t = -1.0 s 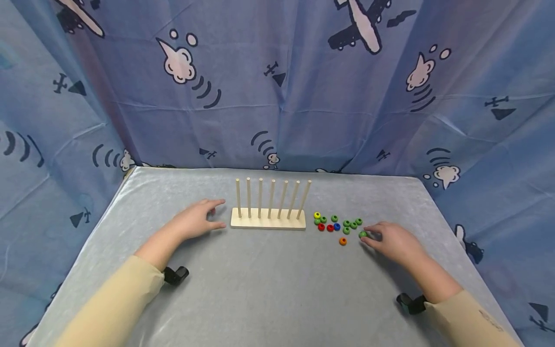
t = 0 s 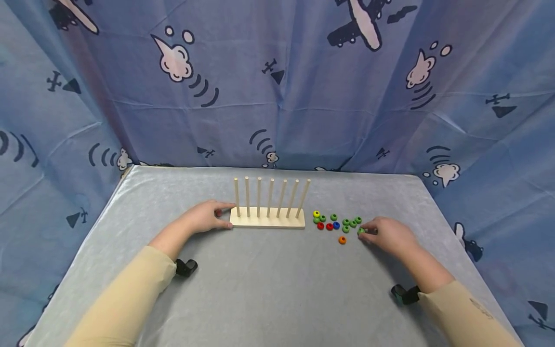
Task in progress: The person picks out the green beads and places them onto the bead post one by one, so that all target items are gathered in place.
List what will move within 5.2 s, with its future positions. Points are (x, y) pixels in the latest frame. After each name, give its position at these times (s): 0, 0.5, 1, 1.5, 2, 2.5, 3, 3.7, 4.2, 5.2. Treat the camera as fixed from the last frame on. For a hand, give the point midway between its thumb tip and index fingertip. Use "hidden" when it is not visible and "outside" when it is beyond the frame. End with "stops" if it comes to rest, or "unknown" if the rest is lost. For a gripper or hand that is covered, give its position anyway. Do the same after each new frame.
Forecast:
green bead: (362, 231) (357, 222) (342, 205) (323, 185) (312, 178) (309, 180) (307, 184) (302, 201) (298, 211) (297, 217)
right hand: (368, 233) (366, 223) (349, 205) (330, 185) (319, 177) (316, 180) (315, 185) (311, 203) (307, 213) (312, 214)

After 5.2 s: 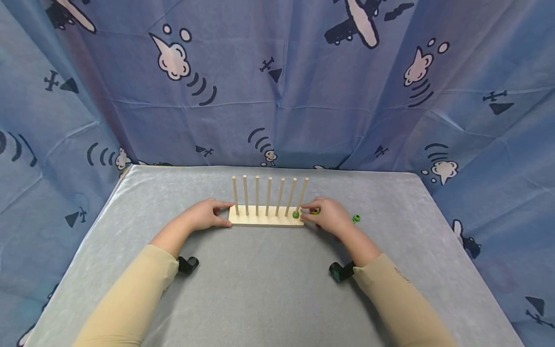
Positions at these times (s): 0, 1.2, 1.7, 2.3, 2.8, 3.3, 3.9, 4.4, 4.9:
green bead: (356, 218) (356, 218) (356, 218) (357, 216) (356, 211) (345, 199) (325, 182) (313, 177) (308, 178)
right hand: (310, 212) (372, 215) (363, 217) (365, 215) (364, 210) (352, 200) (332, 184) (321, 177) (316, 177)

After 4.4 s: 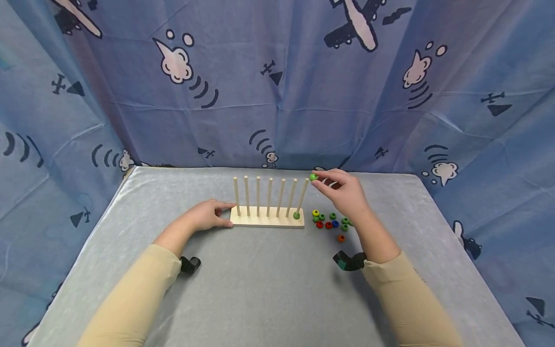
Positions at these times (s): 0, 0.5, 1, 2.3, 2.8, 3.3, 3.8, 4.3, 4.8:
green bead: (313, 177) (308, 179) (306, 180) (299, 207) (297, 212) stops
right hand: (321, 177) (316, 178) (313, 179) (306, 208) (305, 215) (310, 210) (332, 210) (359, 215) (360, 221)

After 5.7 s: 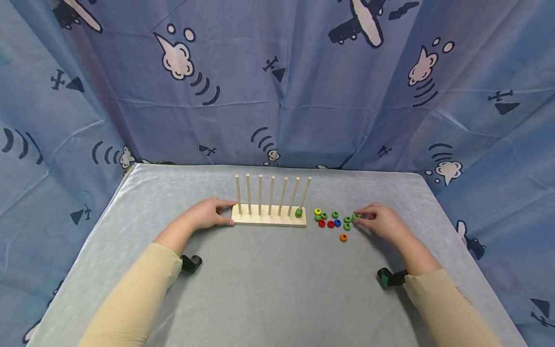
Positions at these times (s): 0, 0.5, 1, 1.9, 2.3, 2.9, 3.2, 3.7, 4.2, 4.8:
green bead: (356, 218) (352, 207) (344, 196) (325, 178) (316, 176) (311, 177) (309, 179) (307, 184) (304, 192) (301, 205)
right hand: (363, 216) (360, 208) (352, 196) (332, 179) (324, 177) (318, 177) (317, 179) (315, 185) (312, 195) (308, 207)

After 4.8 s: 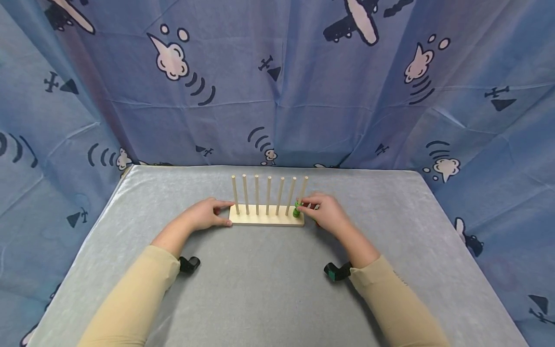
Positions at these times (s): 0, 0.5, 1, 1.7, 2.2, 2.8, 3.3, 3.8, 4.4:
green bead: (345, 219) (345, 219) (345, 219) (345, 219) (345, 219) (345, 219) (345, 219) (345, 216) (347, 207)
right hand: (306, 206) (305, 209) (311, 205) (346, 211) (359, 216) (354, 216) (353, 217) (354, 215) (354, 207)

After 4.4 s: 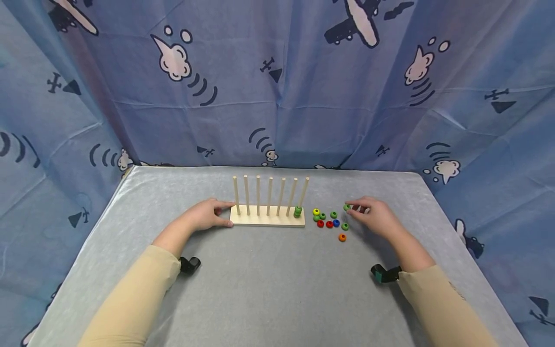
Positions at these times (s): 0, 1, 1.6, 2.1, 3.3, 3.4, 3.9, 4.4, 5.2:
green bead: (348, 207) (322, 182) (312, 176) (308, 177) (303, 191) (302, 194) (299, 202) stops
right hand: (355, 208) (330, 185) (320, 178) (317, 179) (311, 194) (311, 197) (308, 204) (307, 207) (337, 211)

